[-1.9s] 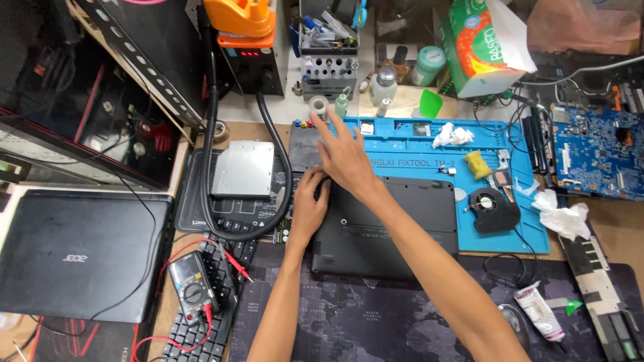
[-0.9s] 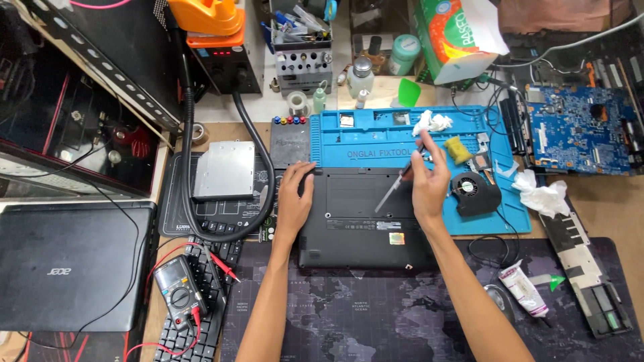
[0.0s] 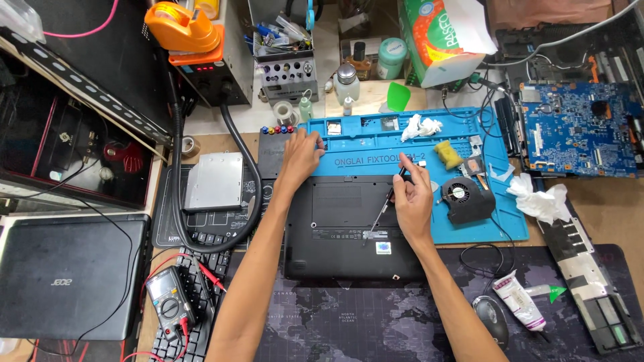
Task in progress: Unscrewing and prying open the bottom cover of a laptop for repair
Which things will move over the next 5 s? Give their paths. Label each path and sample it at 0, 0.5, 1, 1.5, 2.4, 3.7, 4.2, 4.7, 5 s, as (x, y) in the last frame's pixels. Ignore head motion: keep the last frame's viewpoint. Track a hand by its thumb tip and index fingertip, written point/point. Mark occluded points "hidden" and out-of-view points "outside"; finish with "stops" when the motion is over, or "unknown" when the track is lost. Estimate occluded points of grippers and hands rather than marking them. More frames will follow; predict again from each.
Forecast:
left hand: (322, 153)/(319, 149) (322, 152)/(320, 149) (314, 155)/(312, 154) (334, 215)/(334, 212) (336, 213)/(344, 212) stops
right hand: (402, 177)/(404, 155) (403, 178)/(405, 155) (404, 177)/(407, 154) (412, 178)/(439, 155) (410, 176)/(435, 164) stops

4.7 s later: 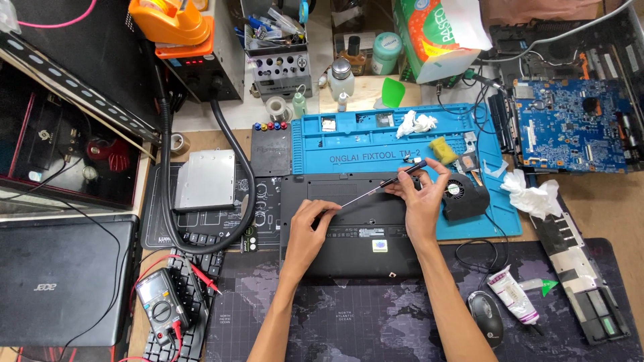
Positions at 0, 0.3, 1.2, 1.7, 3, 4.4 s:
long thin screwdriver with dark handle: (384, 185) (384, 185) (403, 178) (442, 159) stops
left hand: (333, 210)/(342, 210) (333, 209)/(343, 210) (334, 208)/(332, 194) (332, 207)/(335, 196) (332, 207)/(338, 199) (329, 208)/(337, 201)
right hand: (404, 173)/(429, 159) (402, 173)/(427, 160) (433, 168)/(462, 157) (455, 152)/(476, 136) (457, 148)/(474, 140) (443, 155)/(476, 138)

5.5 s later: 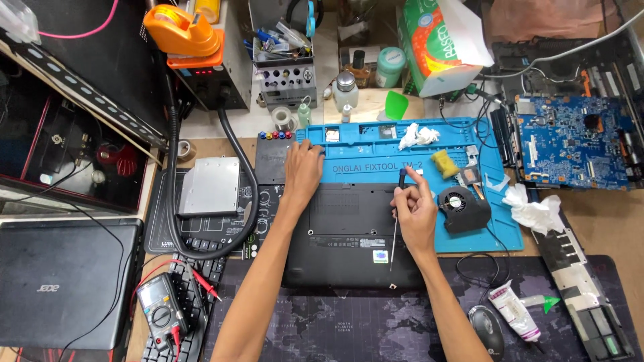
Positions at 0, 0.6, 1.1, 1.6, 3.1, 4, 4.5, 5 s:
long thin screwdriver with dark handle: (397, 216) (397, 215) (397, 214) (396, 215) (398, 216) (383, 205) stops
left hand: (321, 157)/(321, 153) (320, 153)/(320, 155) (318, 153)/(319, 155) (319, 153)/(320, 154) (312, 143)/(315, 149) (328, 215)/(331, 214) stops
right hand: (399, 191)/(405, 170) (398, 190)/(405, 171) (399, 190)/(406, 169) (399, 191)/(406, 170) (402, 191)/(411, 170) (405, 203)/(409, 195) (408, 203)/(412, 195) (409, 202)/(413, 198)

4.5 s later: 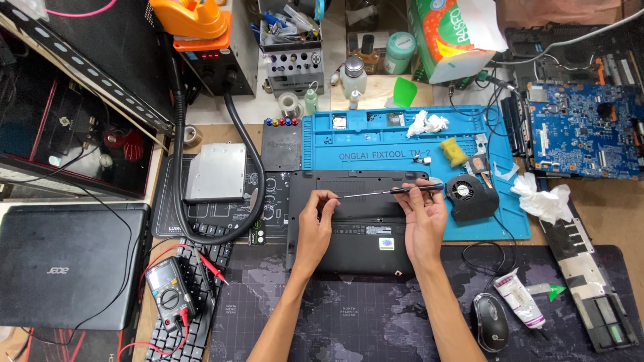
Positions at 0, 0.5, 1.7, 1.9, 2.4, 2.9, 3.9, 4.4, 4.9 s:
long thin screwdriver with dark handle: (391, 191) (394, 192) (316, 209) (315, 207) (313, 203) (319, 209) (317, 210) (337, 205) (336, 203)
left hand: (333, 197)/(336, 201) (333, 197)/(336, 202) (306, 204)/(305, 188) stops
right hand: (415, 189)/(419, 181) (416, 189)/(420, 185) (321, 210)/(322, 199) (318, 210)/(318, 197) (309, 207)/(317, 194) (314, 213)/(325, 203) (315, 209)/(317, 201) (342, 207)/(356, 189) (332, 227)/(345, 191)

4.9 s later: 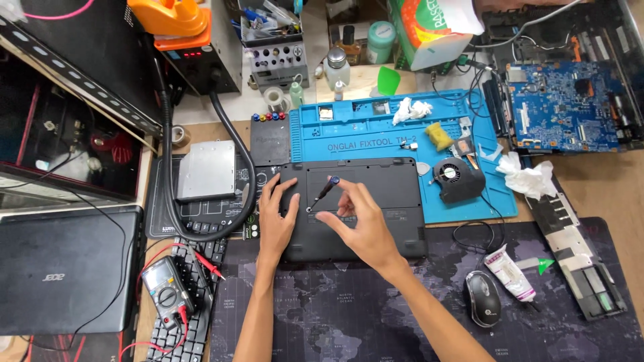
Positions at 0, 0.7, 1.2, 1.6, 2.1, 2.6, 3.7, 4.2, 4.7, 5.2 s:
black laptop with stickers on its bottom cover: (351, 210) (351, 210) (352, 213) (347, 213) (345, 214) (342, 207) (352, 208) (336, 192) stops
long thin screwdriver with dark handle: (324, 192) (368, 234) (362, 235) (356, 241) (355, 245) (397, 274) (396, 155) (344, 140) (346, 144) (382, 182)
left hand: (296, 196)/(296, 181) (329, 180)/(325, 162) (363, 167)/(339, 169) (341, 168)/(338, 165) (327, 133)/(345, 172) (331, 163)/(327, 165) (325, 245)/(334, 251) (318, 236)/(334, 247) (320, 237)/(336, 248) (313, 181)/(316, 194)
right hand: (322, 216)/(332, 179) (349, 264)/(358, 259) (347, 266)/(358, 263) (348, 268)/(353, 263) (354, 266)/(350, 263) (379, 277)/(375, 273) (376, 158)/(393, 165) (332, 146)/(340, 149) (338, 160)/(342, 165) (373, 193)/(368, 193)

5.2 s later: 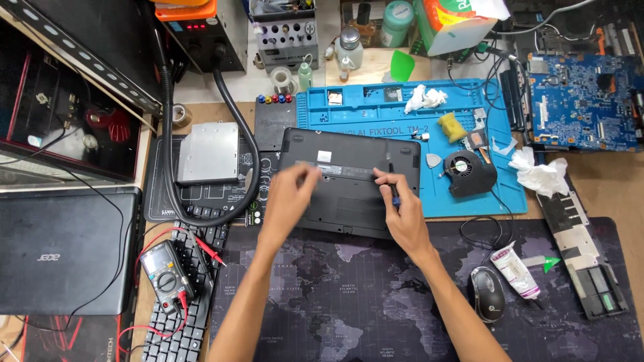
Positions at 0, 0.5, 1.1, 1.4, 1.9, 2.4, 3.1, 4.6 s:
long thin screwdriver with dark handle: (391, 173) (389, 170) (390, 171) (390, 169) (390, 221) (364, 211) stops
black and silver computer mouse: (487, 294) (487, 294) (487, 294) (487, 294) (487, 294) (483, 292) (470, 268) (469, 268)
left hand: (319, 170)/(322, 183) (317, 115)/(321, 115) (315, 114)/(319, 114) (322, 129)/(327, 131) (377, 212)/(385, 211) (360, 206)/(372, 207) stops
right hand: (382, 184)/(376, 184) (382, 186)/(371, 180) (382, 185)/(371, 179) (384, 186)/(376, 173) (399, 227)/(397, 220) (464, 289)/(483, 270) (453, 272)/(458, 256) (452, 273)/(459, 256)

